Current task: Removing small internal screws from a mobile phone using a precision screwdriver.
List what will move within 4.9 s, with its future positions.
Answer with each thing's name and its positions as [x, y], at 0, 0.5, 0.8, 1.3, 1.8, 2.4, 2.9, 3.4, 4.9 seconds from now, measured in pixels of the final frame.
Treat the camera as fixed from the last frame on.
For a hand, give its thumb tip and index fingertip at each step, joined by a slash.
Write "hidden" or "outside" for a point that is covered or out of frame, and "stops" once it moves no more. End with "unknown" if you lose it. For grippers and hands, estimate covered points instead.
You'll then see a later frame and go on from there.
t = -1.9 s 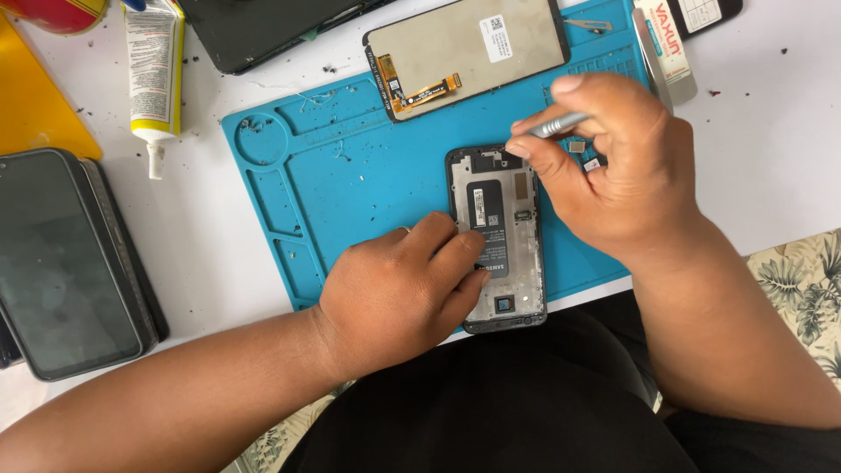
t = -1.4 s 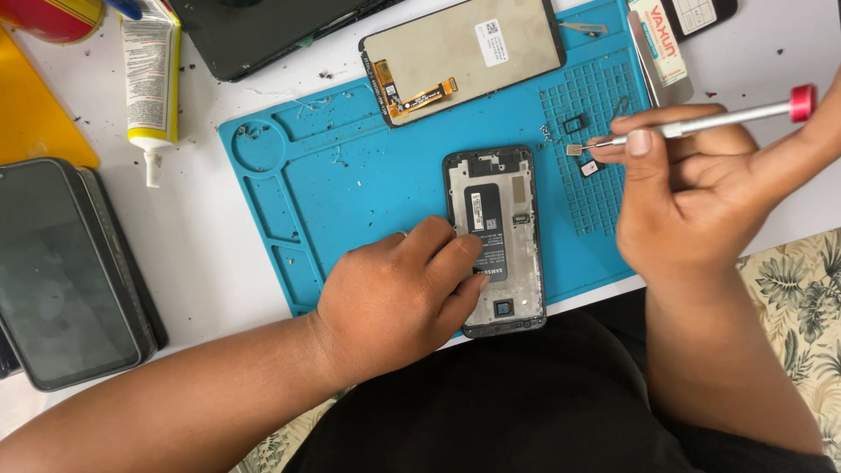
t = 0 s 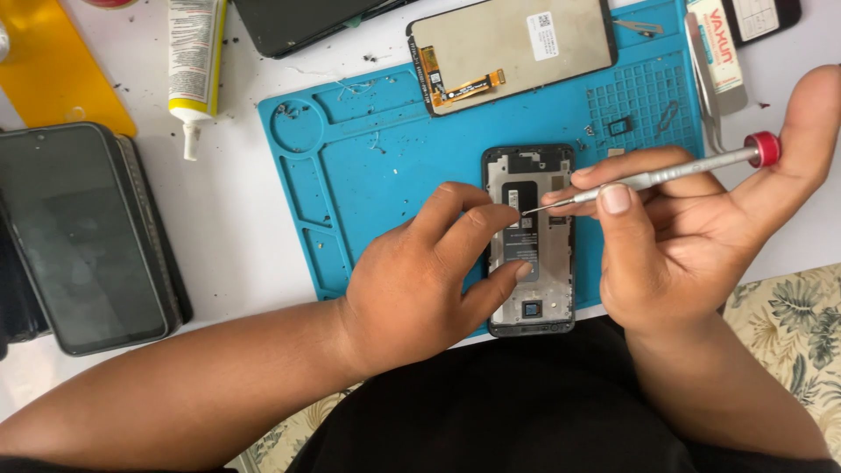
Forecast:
silver precision screwdriver with red cap: [660, 175] [633, 191] [640, 197] [638, 204] [635, 205] [692, 142] [573, 128] [565, 130] [522, 143]
left hand: [521, 266]/[508, 210] [510, 241]/[511, 222] [509, 239]/[511, 228] [509, 239]/[511, 228] [509, 240]/[508, 230] [507, 256]/[494, 225] [502, 255]/[497, 227] stops
right hand: [645, 178]/[824, 164] [612, 192]/[782, 164] [606, 194]/[776, 157] [599, 202]/[776, 156] [582, 205]/[763, 143] [616, 136]/[610, 144] [535, 143]/[636, 49] [524, 150]/[609, 51] [516, 151]/[515, 98]

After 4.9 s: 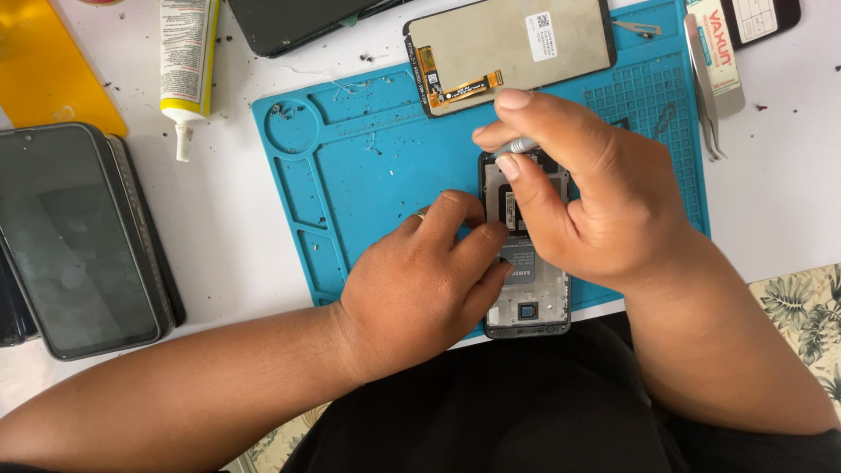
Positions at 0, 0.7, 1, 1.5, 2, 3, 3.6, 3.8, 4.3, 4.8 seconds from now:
right hand: [512, 154]/[511, 101] [514, 155]/[506, 129] [501, 140]/[522, 108] [521, 153]/[514, 116] [508, 143]/[493, 118] [497, 154]/[487, 140] [522, 153]/[502, 121] [508, 157]/[497, 119] [507, 156]/[494, 109] [510, 160]/[484, 110]

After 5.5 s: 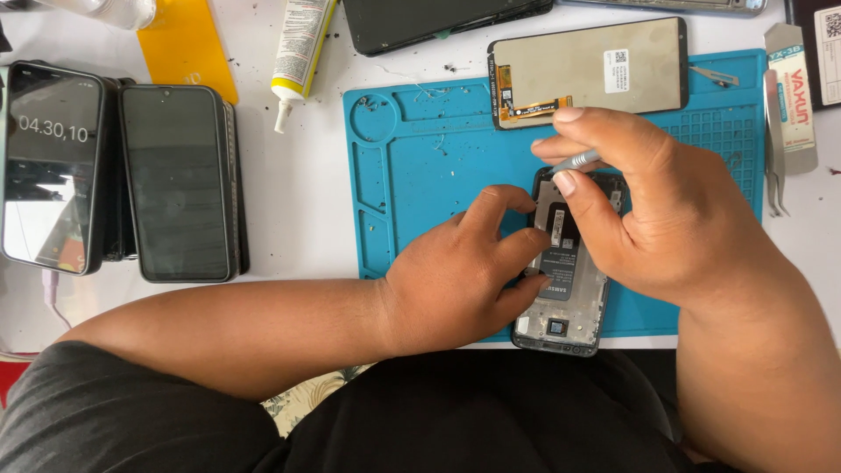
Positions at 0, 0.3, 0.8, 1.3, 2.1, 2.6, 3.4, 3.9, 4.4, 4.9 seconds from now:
silver precision screwdriver with red cap: [578, 162] [569, 163] [567, 167] [564, 172] [788, 143] outside [810, 170] [731, 194] [685, 214] [674, 218]
left hand: [538, 279]/[539, 241] [537, 279]/[537, 241] [538, 278]/[540, 240] [539, 278]/[540, 241] [540, 279]/[535, 242] [550, 364]/[565, 274] [554, 341]/[563, 271] [558, 279]/[559, 235] [558, 270]/[559, 241] [554, 266]/[559, 249]
right hand: [567, 177]/[575, 118] [577, 175]/[555, 129] [572, 177]/[556, 137] [571, 177]/[557, 148] [748, 154]/outside outside/[781, 167] [733, 155]/outside [685, 205]/outside [636, 226]/[827, 142] [621, 233]/[813, 150]

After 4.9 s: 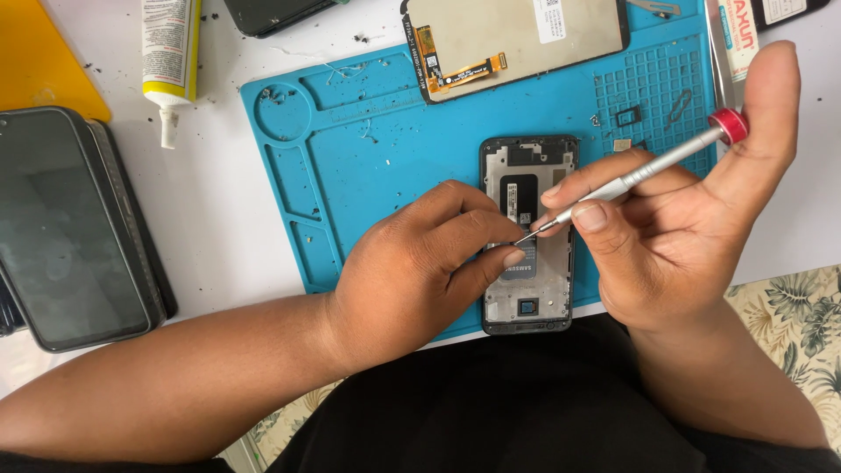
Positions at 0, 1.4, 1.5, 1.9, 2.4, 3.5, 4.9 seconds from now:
silver precision screwdriver with red cap: [635, 177] [655, 197] [662, 196] [668, 189] [658, 191] [656, 195] [596, 203]
left hand: [515, 251]/[517, 232] [515, 253]/[522, 231] [515, 253]/[522, 231] [510, 244]/[522, 219] [509, 247]/[525, 222] [514, 248]/[523, 232] [483, 218]/[493, 210]
right hand: [581, 201]/[774, 79] [596, 214]/[757, 131] [597, 211]/[762, 130] [602, 191]/[793, 102] [600, 201]/[780, 106] [598, 200]/[786, 113] [532, 222]/[643, 136]

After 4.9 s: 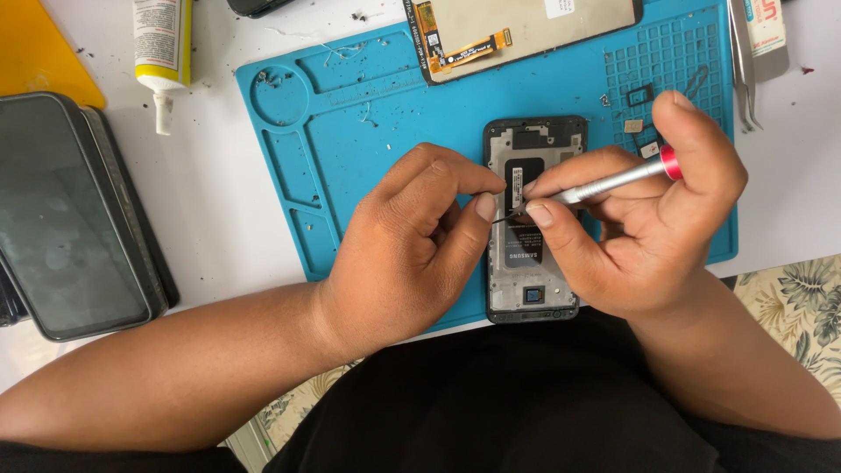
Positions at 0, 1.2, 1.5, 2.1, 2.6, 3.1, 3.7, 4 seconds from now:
silver precision screwdriver with red cap: [605, 184] [603, 169] [604, 170] [603, 177] [600, 183] [581, 224] [551, 211] [550, 210]
left hand: [486, 201]/[496, 193] [471, 205]/[470, 209] stops
right hand: [538, 206]/[656, 110] [555, 181]/[675, 89] [554, 178]/[674, 89] [554, 184]/[673, 97] [557, 189]/[678, 106] [538, 233]/[657, 214] [501, 220]/[519, 215] [504, 227]/[514, 215]

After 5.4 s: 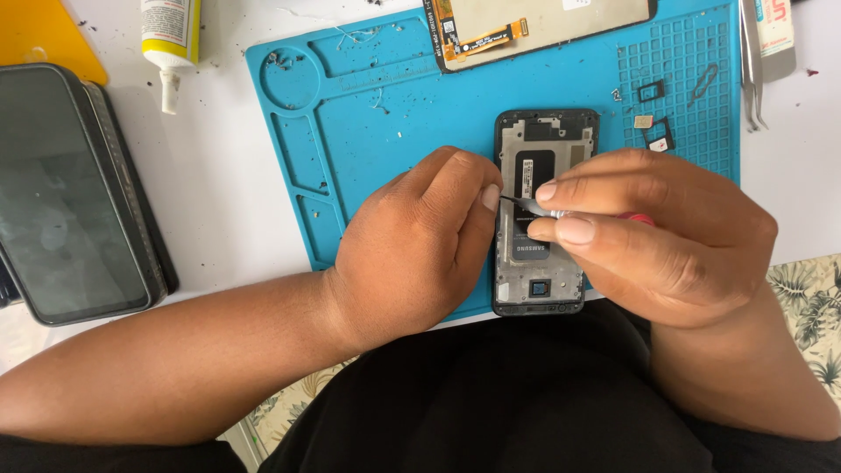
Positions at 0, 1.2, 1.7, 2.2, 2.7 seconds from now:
silver precision screwdriver with red cap: [576, 215] [564, 226] [565, 221] [554, 221] [567, 213]
right hand: [528, 217]/[564, 217] [534, 244]/[532, 231] [549, 234]/[530, 233] [549, 231]/[523, 234] [557, 221]/[539, 225]

